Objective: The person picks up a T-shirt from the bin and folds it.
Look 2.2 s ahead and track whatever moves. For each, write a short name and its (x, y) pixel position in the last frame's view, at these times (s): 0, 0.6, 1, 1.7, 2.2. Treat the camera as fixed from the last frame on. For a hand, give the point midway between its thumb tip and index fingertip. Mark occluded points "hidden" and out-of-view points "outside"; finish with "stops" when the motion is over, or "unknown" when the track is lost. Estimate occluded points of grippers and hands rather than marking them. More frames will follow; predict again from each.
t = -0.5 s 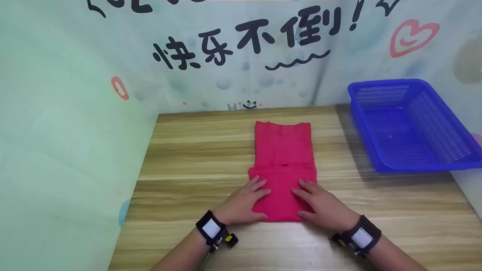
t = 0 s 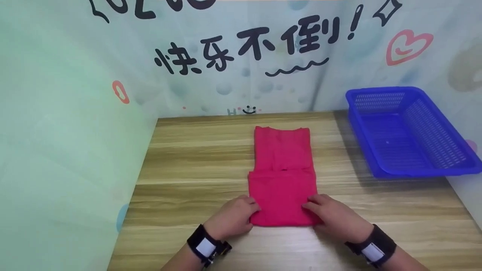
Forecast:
red T-shirt: (282, 177) (286, 192) (290, 193) (288, 176) (288, 177)
left hand: (254, 212) (258, 223) (253, 196) (261, 161) (262, 163)
right hand: (307, 209) (319, 224) (323, 196) (315, 161) (307, 160)

